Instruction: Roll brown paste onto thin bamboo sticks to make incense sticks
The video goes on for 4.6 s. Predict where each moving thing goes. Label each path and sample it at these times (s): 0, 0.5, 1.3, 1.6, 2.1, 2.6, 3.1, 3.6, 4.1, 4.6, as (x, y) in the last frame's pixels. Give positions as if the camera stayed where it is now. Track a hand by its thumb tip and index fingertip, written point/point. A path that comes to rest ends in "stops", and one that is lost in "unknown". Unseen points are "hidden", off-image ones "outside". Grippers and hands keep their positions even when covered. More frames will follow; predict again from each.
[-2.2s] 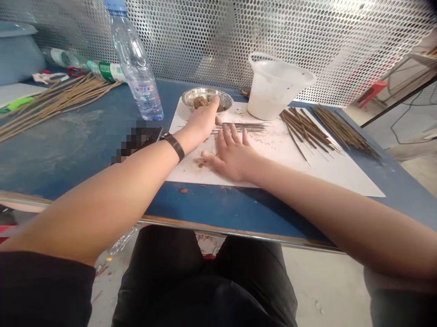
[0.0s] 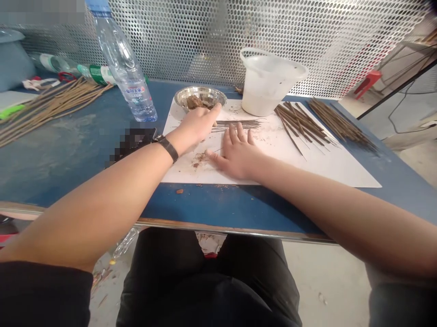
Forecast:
thin bamboo stick coated in brown paste: hidden hidden hidden (209, 157) (211, 158) (214, 155) (226, 160) (229, 161) stops
left hand: (221, 102)/(215, 125) (222, 102)/(216, 126) (222, 102)/(214, 126) (220, 101)/(215, 126) (222, 101)/(216, 127) (220, 102)/(214, 127) (221, 103)/(214, 127) (223, 106)/(215, 129) (223, 109)/(214, 129) (224, 139)/(216, 142)
right hand: (203, 148)/(223, 127) (205, 143)/(224, 121) (207, 148)/(222, 125) (208, 151)/(226, 127) (212, 155)/(225, 126) (212, 147)/(226, 123) (212, 160)/(227, 135) (214, 163)/(227, 136) (214, 157)/(229, 135) (214, 153)/(229, 131)

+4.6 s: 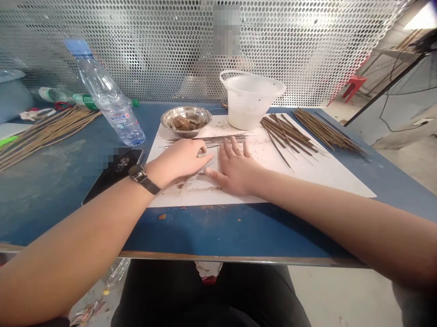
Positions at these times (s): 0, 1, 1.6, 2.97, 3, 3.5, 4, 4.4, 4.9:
thin bamboo stick coated in brown paste: (220, 178) (222, 181) (223, 182) (217, 172) (217, 173) (231, 163) (232, 161) (222, 167) (219, 166)
left hand: (211, 158)/(204, 160) (213, 160)/(206, 157) (212, 160)/(205, 157) (214, 160)/(206, 156) (214, 161)/(206, 156) (214, 160)/(206, 158) (216, 161)/(207, 158) (217, 162)/(208, 161) (218, 158)/(212, 158)
right hand: (200, 173)/(217, 148) (206, 184)/(219, 153) (205, 184)/(221, 154) (202, 198)/(214, 163) (202, 199)/(214, 163) (219, 166)/(230, 151) (254, 153)/(252, 157) (246, 164)/(241, 170) (234, 136)/(238, 152)

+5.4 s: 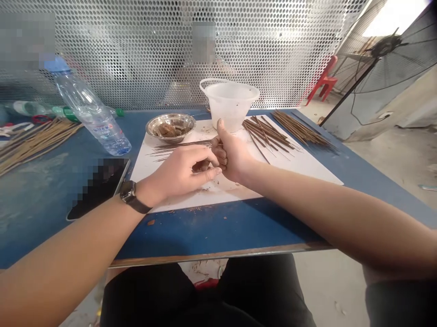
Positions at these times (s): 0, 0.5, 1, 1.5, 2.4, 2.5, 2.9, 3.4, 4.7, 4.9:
thin bamboo stick coated in brown paste: (204, 168) (204, 168) (204, 168) (189, 172) (185, 176) (185, 172) (186, 170) (189, 173) (205, 168) (187, 171)
left hand: (219, 169)/(215, 171) (215, 170)/(209, 173) (195, 152)/(191, 157) (188, 150)/(183, 157) (190, 156)/(186, 160) (190, 156)/(186, 161) (192, 158)/(186, 162) (190, 156)/(184, 163) (184, 154)/(181, 159) (185, 154)/(182, 158)
right hand: (219, 105)/(222, 141) (212, 118)/(222, 147) (202, 142)/(220, 156) (181, 187)/(184, 166) (171, 213)/(182, 173) (172, 203)/(182, 168) (176, 198)/(183, 165) (179, 205)/(188, 169) (163, 216)/(174, 171) (169, 204)/(186, 166)

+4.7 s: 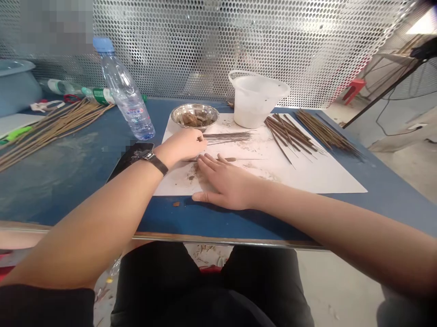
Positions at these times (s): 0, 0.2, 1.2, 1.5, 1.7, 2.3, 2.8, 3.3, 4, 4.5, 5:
thin bamboo stick coated in brown paste: (227, 160) (207, 161) (211, 165) (214, 161) (217, 167) (221, 160) (215, 163) (228, 169) (216, 167) (233, 171) (223, 168)
left hand: (206, 144)/(202, 150) (207, 145)/(202, 148) (209, 150)/(202, 148) (210, 150)/(202, 148) (210, 150)/(203, 148) (210, 151)/(203, 149) (211, 151)/(203, 148) stops
right hand: (190, 199)/(196, 159) (194, 189)/(207, 156) (201, 196)/(210, 163) (207, 184)/(212, 158) (208, 200)/(214, 167) (214, 187)/(218, 157) (203, 202)/(211, 165) (202, 209)/(211, 169) (202, 210)/(212, 170) (201, 219)/(214, 175) (203, 210)/(216, 170)

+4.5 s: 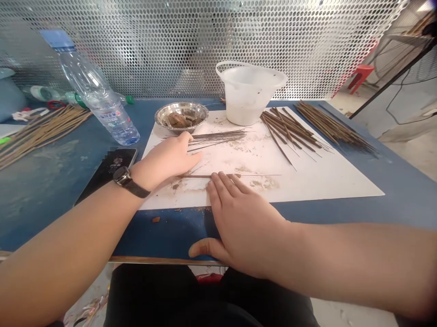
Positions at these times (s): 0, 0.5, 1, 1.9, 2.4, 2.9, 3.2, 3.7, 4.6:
thin bamboo stick coated in brown paste: (224, 176) (213, 173) (212, 165) (216, 176) (213, 173) (225, 172) (230, 172) (212, 161) (201, 167)
left hand: (201, 155)/(191, 144) (202, 156)/(191, 143) (202, 155)/(191, 143) (202, 155)/(192, 145) (202, 156)/(192, 146) (203, 157)/(192, 150) (203, 155)/(192, 149) (212, 160)/(201, 154) (191, 149)/(193, 158)
right hand: (183, 238)/(204, 181) (186, 227)/(206, 176) (195, 203)/(210, 166) (196, 216)/(209, 177) (204, 203)/(213, 168) unknown

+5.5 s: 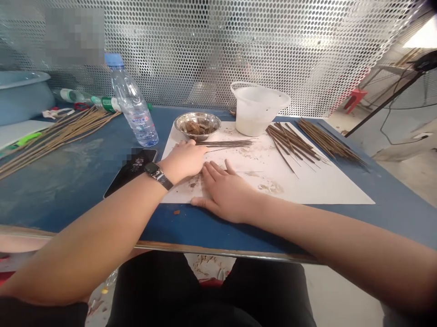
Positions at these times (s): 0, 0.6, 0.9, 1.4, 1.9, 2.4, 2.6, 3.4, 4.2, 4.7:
thin bamboo stick coated in brown paste: (222, 173) (222, 177) (220, 173) (209, 176) (211, 177) (213, 173) (214, 177) (215, 174) (229, 171) (220, 174)
left hand: (200, 159)/(206, 153) (205, 156)/(206, 152) (205, 156)/(206, 151) (206, 157)/(206, 149) (207, 158)/(205, 148) (209, 159)/(205, 148) (209, 160)/(205, 148) (209, 160)/(205, 148) (210, 160)/(206, 150) (211, 155)/(210, 155)
right hand: (187, 205)/(201, 170) (185, 210)/(202, 174) (188, 201)/(204, 168) (189, 210)/(206, 171) (193, 207)/(208, 171) (198, 202)/(211, 169) (199, 213)/(210, 173) (200, 209)/(210, 170) (238, 157)/(244, 166) (208, 214)/(211, 176)

